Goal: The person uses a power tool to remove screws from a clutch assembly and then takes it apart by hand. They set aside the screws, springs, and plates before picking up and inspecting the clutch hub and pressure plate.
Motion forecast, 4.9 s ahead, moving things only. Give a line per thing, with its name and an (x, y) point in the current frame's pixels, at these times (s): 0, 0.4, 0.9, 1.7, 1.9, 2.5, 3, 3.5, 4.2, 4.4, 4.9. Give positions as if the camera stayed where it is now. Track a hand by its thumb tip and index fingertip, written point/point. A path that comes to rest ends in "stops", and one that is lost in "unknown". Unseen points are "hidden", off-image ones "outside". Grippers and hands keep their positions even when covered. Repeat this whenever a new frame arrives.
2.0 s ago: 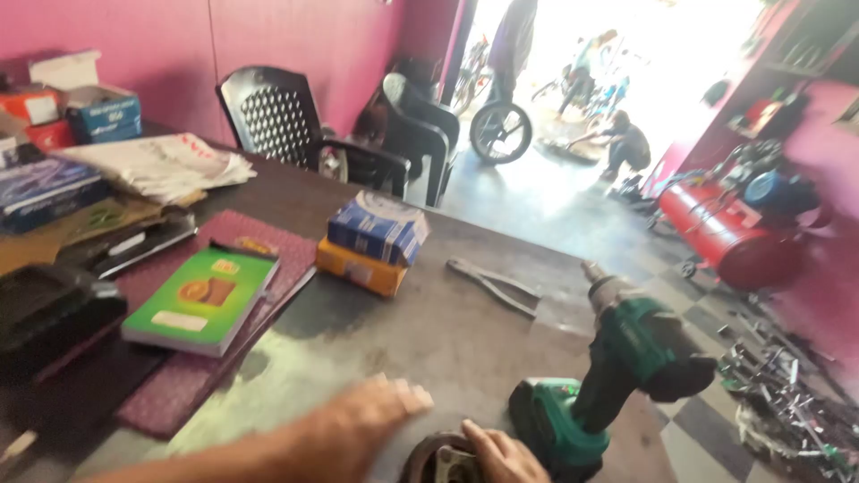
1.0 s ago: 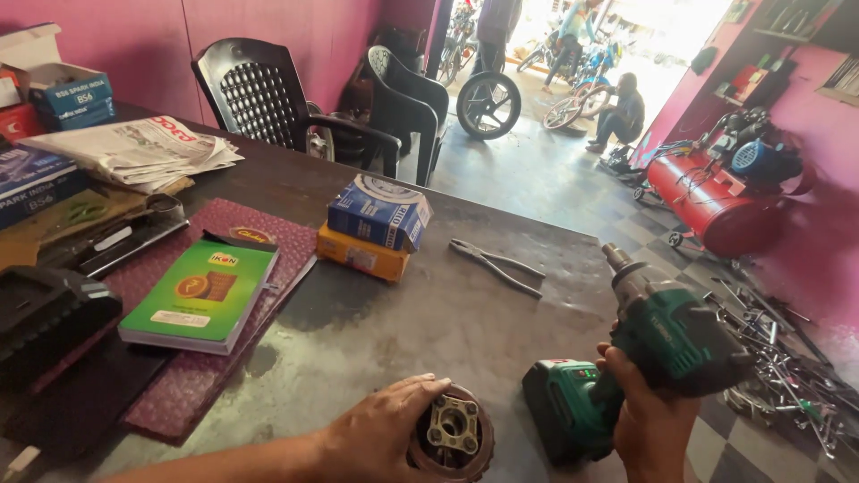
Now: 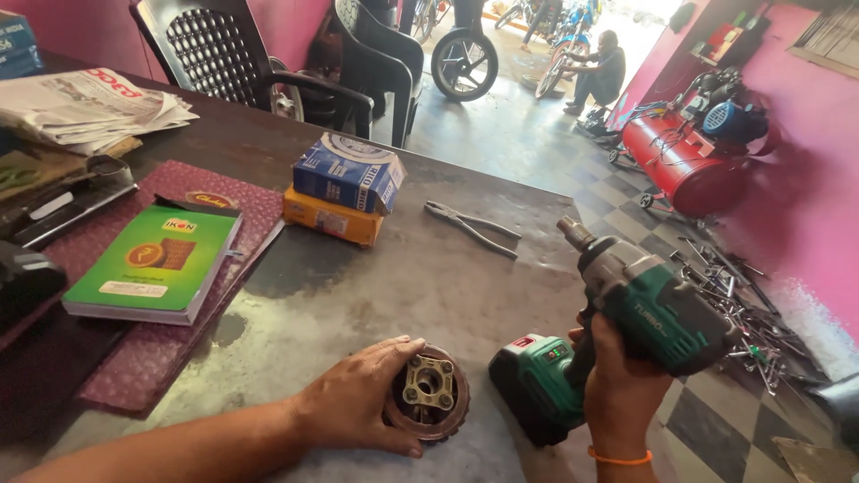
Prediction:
green cordless impact driver: (620, 329) (633, 327) (636, 339) (579, 326) (575, 320) (589, 310) (601, 326) (547, 343) (606, 330) (636, 311) (640, 421)
round clutch assembly: (429, 393) (442, 394) (441, 394) (444, 394) (443, 393) (443, 393) (440, 392) (437, 396) (444, 395) (434, 397) (409, 417)
square metal lifter plate: (429, 381) (439, 384) (440, 379) (443, 378) (443, 378) (442, 377) (439, 376) (432, 378) (444, 379) (434, 380) (413, 404)
dark clutch screw: (411, 394) (409, 395) (406, 396) (407, 391) (406, 391) (405, 392) (400, 391) (404, 392) (408, 393) (394, 391) hidden
dark clutch screw: (447, 368) (436, 369) (422, 370) (411, 367) (409, 366) (408, 366) hidden hidden (409, 368) (397, 367) hidden
dark clutch screw: (444, 400) (450, 399) (457, 399) (459, 396) (459, 395) (459, 395) (456, 393) (458, 396) (460, 399) (447, 398) (427, 415)
left hand: (416, 455)/(418, 340) (425, 445)/(422, 332) (425, 424)/(419, 343) (428, 421)/(422, 347) (428, 422)/(422, 347) (425, 423)/(420, 344) (423, 420)/(422, 347) (423, 423)/(422, 348) (429, 427)/(422, 345) (419, 417)/(423, 358) (414, 386)/(419, 369)
right hand: (597, 318)/(608, 302) (611, 338)/(605, 312) (607, 383)/(618, 374) (535, 367)/(557, 370) (533, 359)/(559, 366) (553, 340)/(580, 362) (583, 366)/(592, 375) (513, 383)/(536, 395) (562, 371)/(581, 382) (602, 379)/(614, 388) (597, 373)/(602, 378)

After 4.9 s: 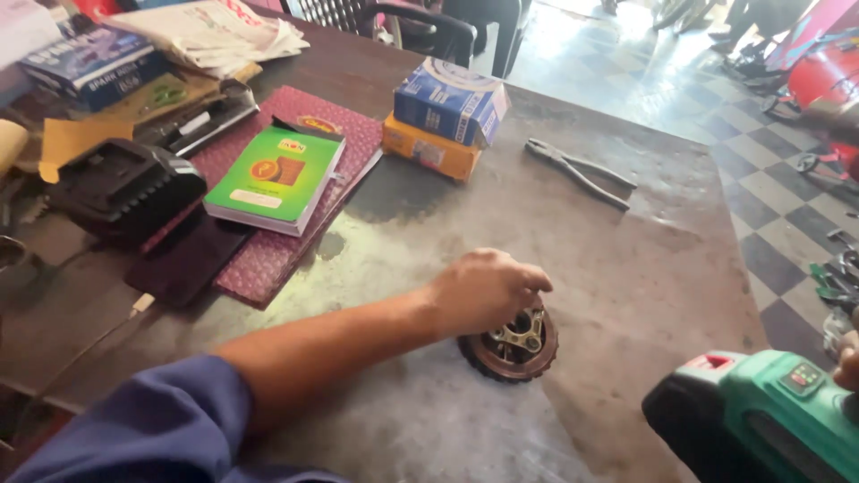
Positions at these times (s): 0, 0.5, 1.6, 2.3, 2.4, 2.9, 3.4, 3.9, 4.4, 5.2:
green cordless impact driver: (778, 416) (800, 418) (800, 294) (721, 335) (727, 327) (752, 336) (724, 272) (682, 251) (690, 246) (696, 258)
round clutch assembly: (511, 341) (511, 341) (542, 304) (556, 316) (560, 314) (565, 316) (574, 316) stops
square metal lifter plate: (519, 330) (519, 330) (547, 289) (562, 301) (563, 299) (570, 301) (575, 302) (571, 305) (577, 305) (579, 307)
dark clutch screw: (533, 345) (533, 345) (563, 314) (579, 326) (581, 324) (588, 324) (594, 326) (589, 328) (595, 326) (598, 328)
left hand: (537, 309)/(545, 294) (565, 294)/(578, 288) (532, 353)/(546, 240) (528, 356)/(547, 263) (530, 359)/(550, 265) (537, 357)/(549, 267) (538, 351)/(546, 269) stops
right hand: (761, 355)/(756, 361) (746, 344)/(737, 344) (735, 355)/(729, 355) (692, 374)/(705, 381) (697, 366)/(713, 378) (727, 370)/(746, 383) (716, 313)/(737, 344) (664, 286)/(679, 321) (675, 281)/(692, 318) (676, 290)/(700, 324)

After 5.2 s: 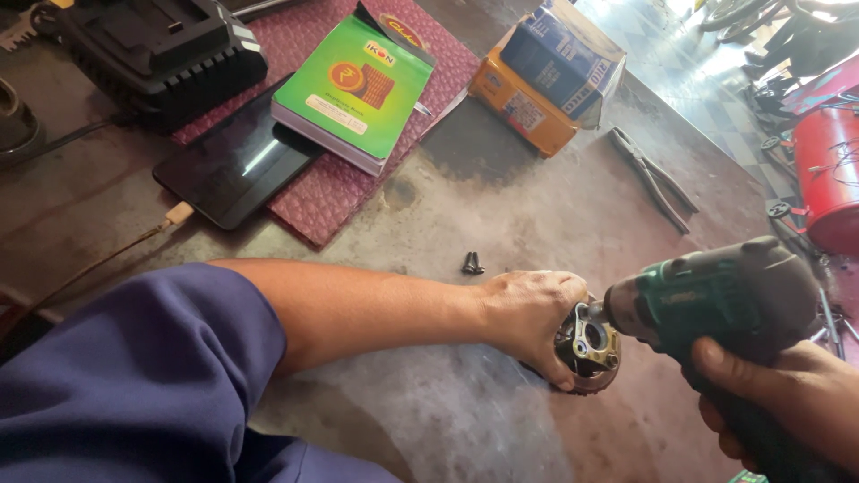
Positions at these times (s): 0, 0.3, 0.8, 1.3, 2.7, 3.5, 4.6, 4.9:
green cordless impact driver: (725, 314) (740, 315) (726, 315) (724, 308) (730, 299) (755, 299) (751, 382) (762, 381)
dark clutch screw: (612, 361) (610, 360) (609, 362) (607, 361) (593, 361) (596, 365) stops
right hand: (703, 343)/(712, 374) (717, 344)/(721, 369) (695, 352)/(705, 372) (697, 345)/(707, 367) (698, 354)/(712, 351) (733, 336)/(742, 347) (724, 427)/(729, 414) (729, 420)/(734, 412)

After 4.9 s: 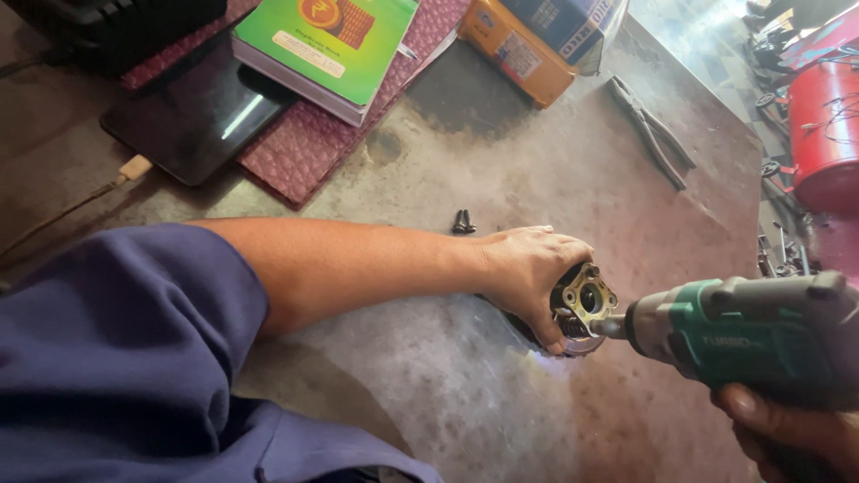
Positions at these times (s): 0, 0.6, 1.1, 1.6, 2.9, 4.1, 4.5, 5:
green cordless impact driver: (758, 349) (748, 287) (689, 277) (735, 319) stops
round clutch assembly: (581, 311) (591, 320) (610, 330) (647, 341) (658, 354) (630, 362) stops
square metal lifter plate: (589, 298) (603, 306) (625, 316) (678, 334) (693, 351) (707, 363) (707, 363) (682, 351)
dark clutch screw: (596, 327) (598, 334) (604, 343) (632, 349) (637, 357) (674, 348) (605, 303) (529, 254)
dark clutch screw: (591, 271) (599, 276) (618, 284) hidden hidden (617, 243) hidden hidden
left hand: (550, 352)/(578, 273) (553, 360)/(589, 264) (553, 364)/(593, 276) (611, 317)/(629, 264) (623, 305)/(629, 282) (569, 236)/(565, 224) (494, 215)/(484, 198) (515, 218)/(512, 215)
right hand: (722, 388)/(727, 379) (697, 293)/(737, 286) (627, 269)/(673, 238) (608, 359)/(632, 345) (628, 364)/(636, 346) (678, 348)/(683, 332) (544, 282)/(539, 260) (535, 246)/(531, 226)

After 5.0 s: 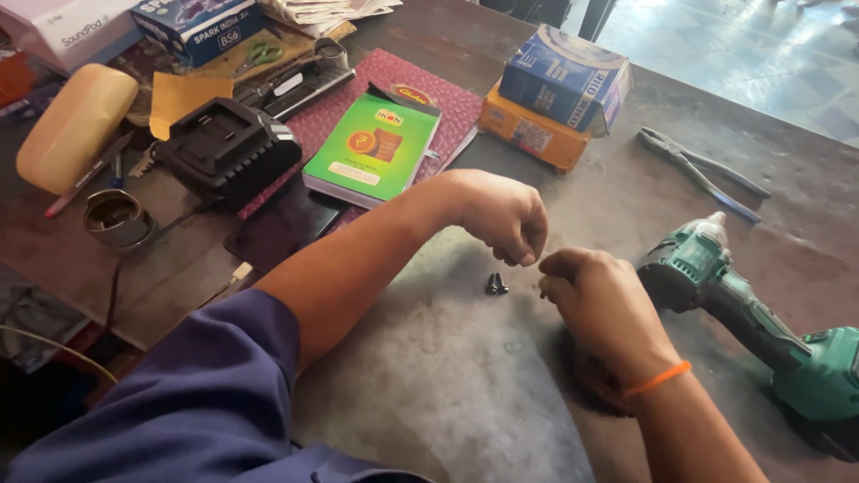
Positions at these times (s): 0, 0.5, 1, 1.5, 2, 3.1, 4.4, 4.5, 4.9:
round clutch assembly: (595, 373) (595, 373) (595, 373) (636, 353) (638, 359) (641, 355) (609, 345) stops
square metal lifter plate: (657, 347) (647, 344) (637, 341) (741, 341) (710, 389) (526, 228) stops
dark clutch screw: (542, 291) (512, 276) stops
black coil spring: hidden hidden hidden (667, 345) (668, 352) (767, 401) (732, 375) (729, 373) (751, 396)
left hand: (524, 262)/(524, 260) (513, 256)/(521, 250) (494, 283)/(504, 272) (587, 355)/(613, 295) (584, 364)/(624, 303) (594, 368)/(611, 333) (574, 73)/(565, 55) (574, 71)/(560, 52) (569, 78)/(555, 60)
right hand: (549, 284)/(545, 267) (536, 286)/(534, 259) (622, 374)/(656, 314) (713, 368)/(751, 325) (702, 374)/(723, 344) (765, 382)/(784, 363) (623, 246)/(630, 228) (707, 311)/(725, 289) (741, 408)/(758, 379)

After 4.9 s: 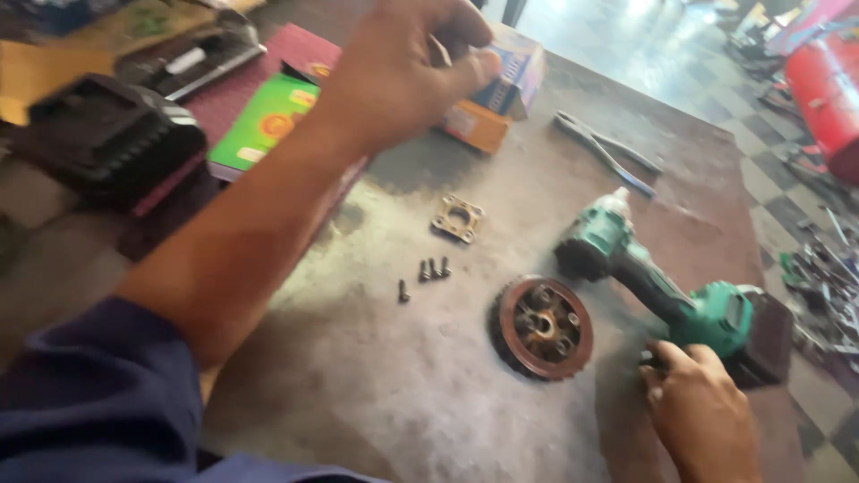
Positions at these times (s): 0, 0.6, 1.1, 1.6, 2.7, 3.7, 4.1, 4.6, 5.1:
black coil spring: (650, 360) (502, 220) stops
black coil spring: hidden hidden (534, 294) (495, 237) hidden (501, 233) (501, 233) (501, 233) hidden
black coil spring: (564, 347) (564, 347) (564, 347) hidden hidden (540, 220) (527, 227) (524, 224) (525, 219)
left hand: (494, 60)/(480, 39) (499, 49)/(484, 29) (520, 117)/(509, 96) (519, 108)/(507, 83) (523, 115)/(509, 93) (530, 126)/(517, 106) stops
right hand: (642, 371)/(655, 344) (499, 223)/(504, 203) (538, 305)/(533, 284) (491, 236)/(495, 225) (482, 253)/(491, 240) (544, 221)/(550, 222) (537, 227)/(542, 202) (526, 242)/(529, 221) (478, 255)/(490, 244)

